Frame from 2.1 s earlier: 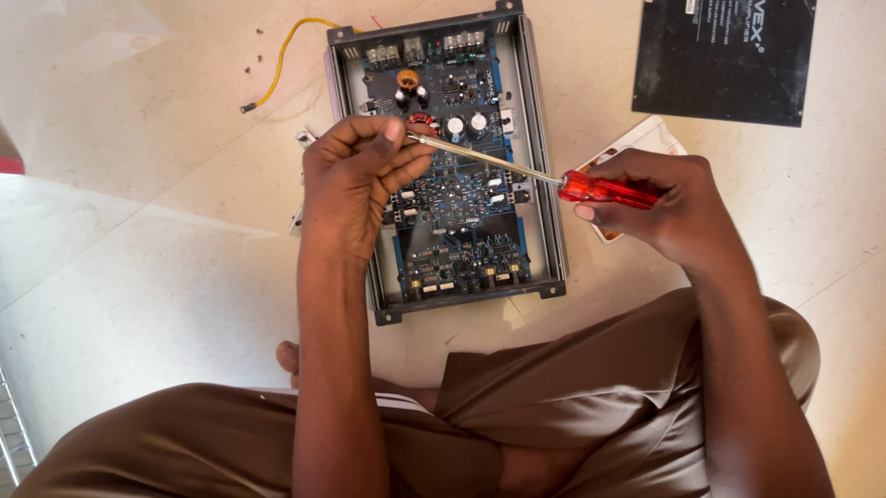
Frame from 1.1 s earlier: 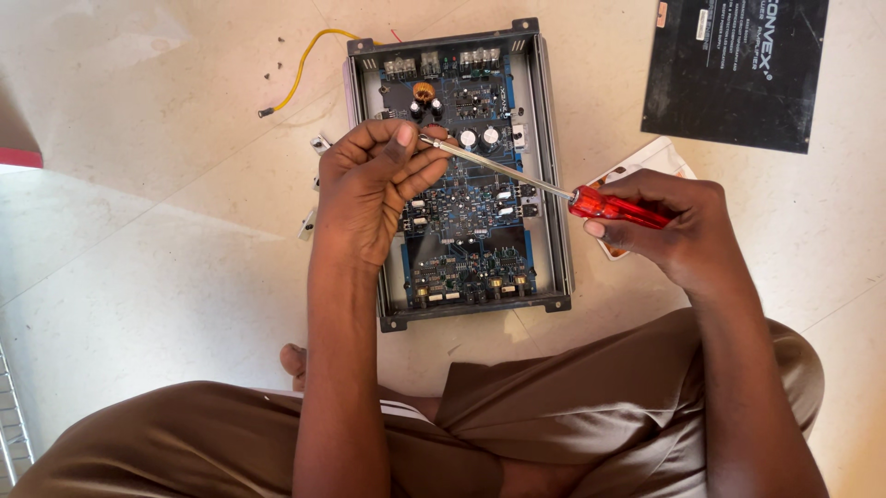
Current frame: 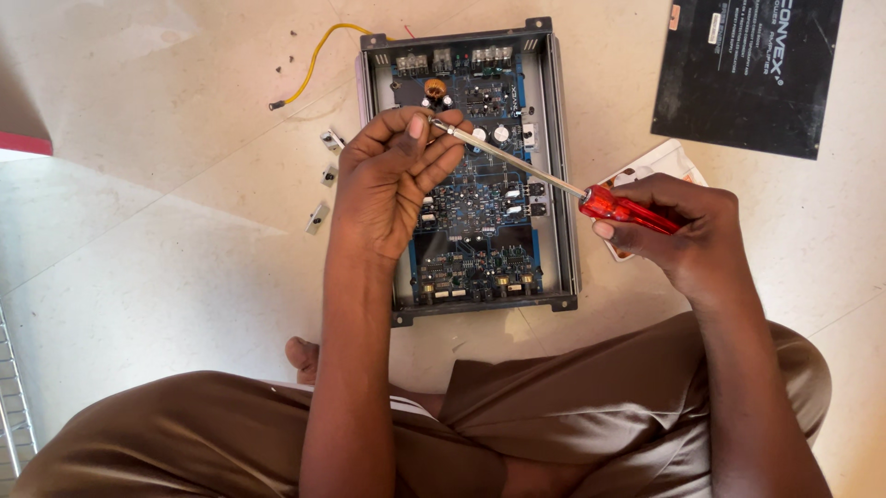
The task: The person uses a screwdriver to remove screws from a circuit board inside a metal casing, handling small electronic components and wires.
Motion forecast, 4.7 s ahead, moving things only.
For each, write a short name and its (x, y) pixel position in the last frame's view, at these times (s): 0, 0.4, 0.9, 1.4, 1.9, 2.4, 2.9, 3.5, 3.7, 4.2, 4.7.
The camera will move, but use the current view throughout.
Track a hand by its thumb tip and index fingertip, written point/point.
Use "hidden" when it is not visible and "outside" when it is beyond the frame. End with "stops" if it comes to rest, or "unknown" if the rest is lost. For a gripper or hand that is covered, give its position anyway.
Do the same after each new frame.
red-handled screwdriver: (580, 195) (586, 202) (605, 200) (648, 155) (673, 152) (665, 152) (666, 153) (664, 155) (664, 154) (656, 160) (679, 169)
small screw: (435, 122) (436, 125) (455, 124) (480, 149) (486, 157) (488, 155) (486, 156) (486, 159) (488, 159) (496, 172) (534, 232)
left hand: (416, 121)/(429, 117) (425, 122)/(431, 118) (438, 125)/(444, 114) (469, 158)/(466, 145) (470, 160)/(472, 143) (474, 159)/(476, 145) (472, 158)/(474, 144) (473, 161)/(476, 148) (477, 164)/(479, 151) (486, 182)/(489, 172) (526, 239)/(527, 231)
right hand: (600, 227)/(605, 200) (605, 228)/(621, 196) (630, 237)/(642, 198) (741, 157)/(782, 125) (797, 146)/(828, 119) (784, 149)/(816, 122) (787, 148)/(816, 123) (785, 153)/(818, 126) (780, 155)/(813, 129) (767, 143)/(787, 130) (771, 134)/(834, 99)

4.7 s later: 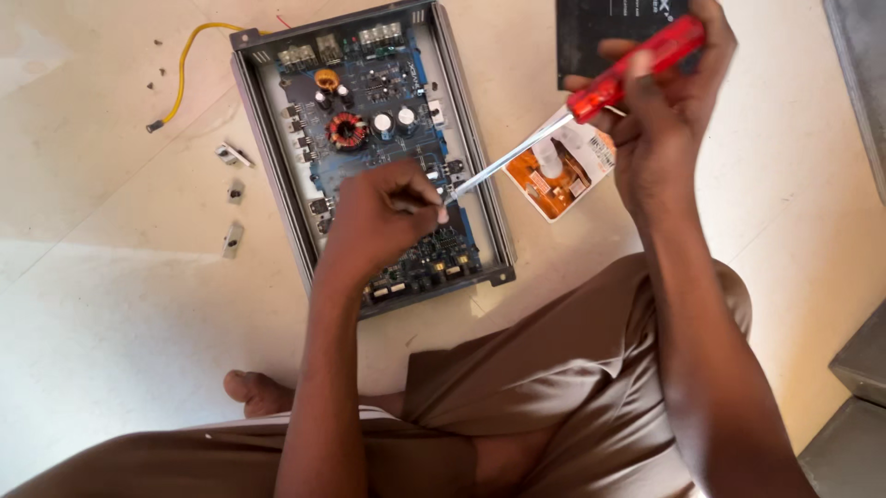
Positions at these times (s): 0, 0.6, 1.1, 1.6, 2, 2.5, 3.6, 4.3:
red-handled screwdriver: (572, 112) (521, 189) (523, 182) (521, 172) (524, 177) (496, 204) (574, 199) (620, 189)
small screw: (446, 202) hidden hidden hidden hidden hidden (468, 223) (501, 235)
left hand: (440, 210)/(438, 202) (470, 248)/(468, 223) (455, 260)/(465, 218) (464, 264)/(467, 223) (462, 263)/(465, 224) (453, 258)/(465, 233) (467, 232)/(464, 226) (456, 244)/(466, 244)
right hand: (645, 62)/(698, 17) (521, 157)/(589, 96) (517, 159)/(585, 100) (519, 145)/(581, 94) (521, 147)/(588, 92) (500, 210)/(525, 159) (617, 173)/(698, 151) (685, 155)/(765, 143)

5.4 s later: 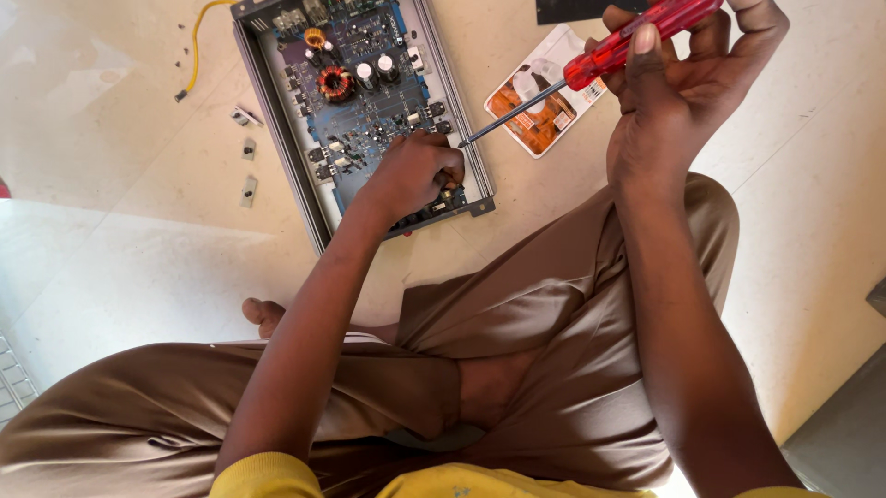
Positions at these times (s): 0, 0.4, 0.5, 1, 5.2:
red-handled screwdriver: (577, 76) (569, 76) (572, 76) (553, 86) (411, 82)
small screw: (462, 144) (459, 144) (459, 144) (462, 162) (443, 158)
left hand: (435, 183)/(447, 185) (437, 184)/(449, 186) (438, 185)/(449, 184) (439, 184)/(454, 181) (448, 162)/(431, 162)
right hand: (640, 29)/outside (629, 30)/outside (633, 27)/outside (598, 34)/outside (400, 49)/(403, 46)

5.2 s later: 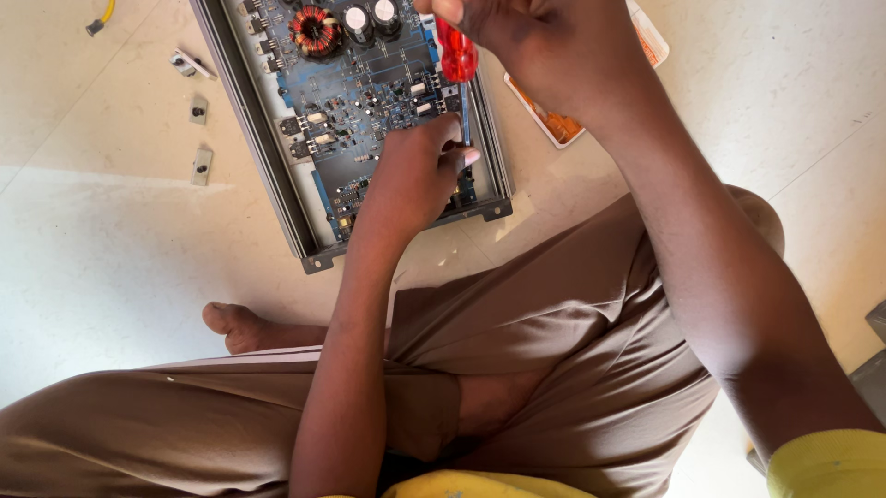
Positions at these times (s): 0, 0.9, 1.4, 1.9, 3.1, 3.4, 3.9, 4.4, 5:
red-handled screwdriver: (458, 62) (456, 66) (457, 68) (456, 84) (486, 81) (510, 55) outside outside outside
small screw: (467, 147) (464, 149) (467, 149) (467, 158) (471, 171) hidden hidden hidden hidden
left hand: (472, 153)/(451, 151) (469, 152)/(459, 141) (469, 154)/(459, 146) (464, 161)/(459, 153) (464, 177)/(460, 166) (465, 176)/(456, 158) (367, 103)/(352, 104) outside outside
right hand: (451, 15)/(453, 9) (456, 16)/(440, 17) (455, 20)/(442, 14) (471, 76)/(466, 6) (486, 73)/outside outside outside outside outside

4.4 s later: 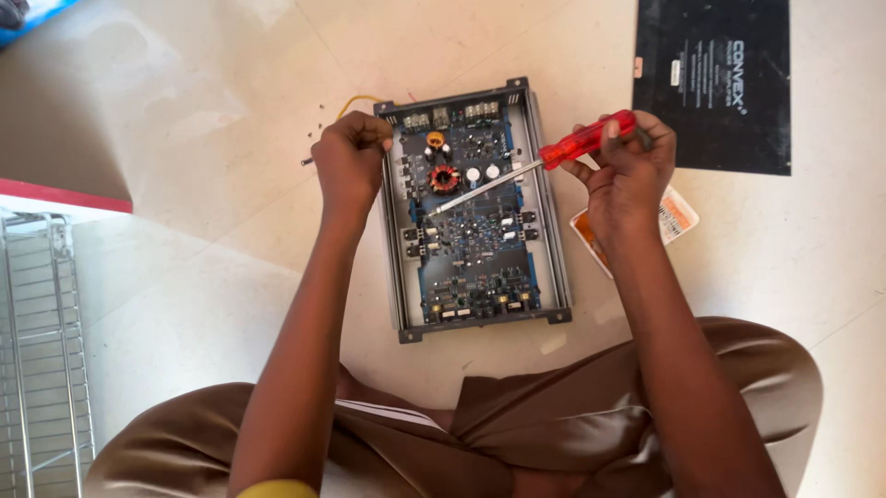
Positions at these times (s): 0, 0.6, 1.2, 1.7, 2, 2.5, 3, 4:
red-handled screwdriver: (540, 162) (550, 179) (538, 181) (537, 181) (537, 181) (536, 181) (537, 180) (544, 180)
left hand: (372, 142)/(382, 131) (388, 148)/(397, 132) (392, 147)/(403, 131) (391, 142)/(401, 134) (388, 148)/(396, 139) (388, 143)/(395, 132) (387, 148)/(391, 124) (396, 147)/(395, 141)
right hand: (606, 129)/(628, 120) (603, 126)/(612, 119) (595, 127)/(609, 116) (597, 125)/(612, 114) (596, 127)/(613, 113) (595, 128)/(612, 113) (595, 125)/(614, 110) (602, 125)/(621, 111)

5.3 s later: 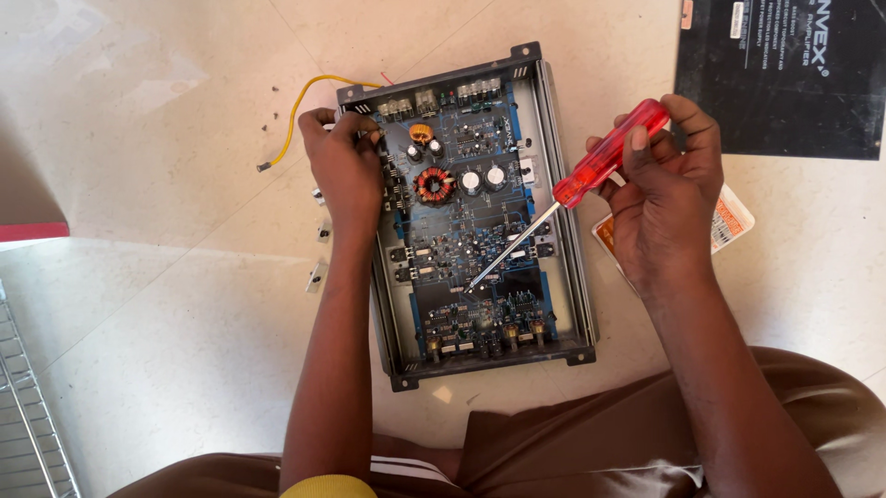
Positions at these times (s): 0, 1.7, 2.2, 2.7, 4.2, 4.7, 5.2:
red-handled screwdriver: (558, 203) (329, 52) (288, 71) (285, 77) (270, 77) (324, 45) (728, 70)
left hand: (365, 135)/(367, 125) (373, 147)/(371, 111) (375, 146)/(376, 114) (379, 148)/(381, 118) (383, 150)/(384, 119) (389, 150)/(384, 124) (374, 156)/(374, 120)
right hand: (638, 131)/(667, 103) (340, 18)/(356, 46) (274, 35)/(289, 53) (271, 40)/(276, 51) (260, 55)/(261, 50) (343, 11)/(347, 24) outside

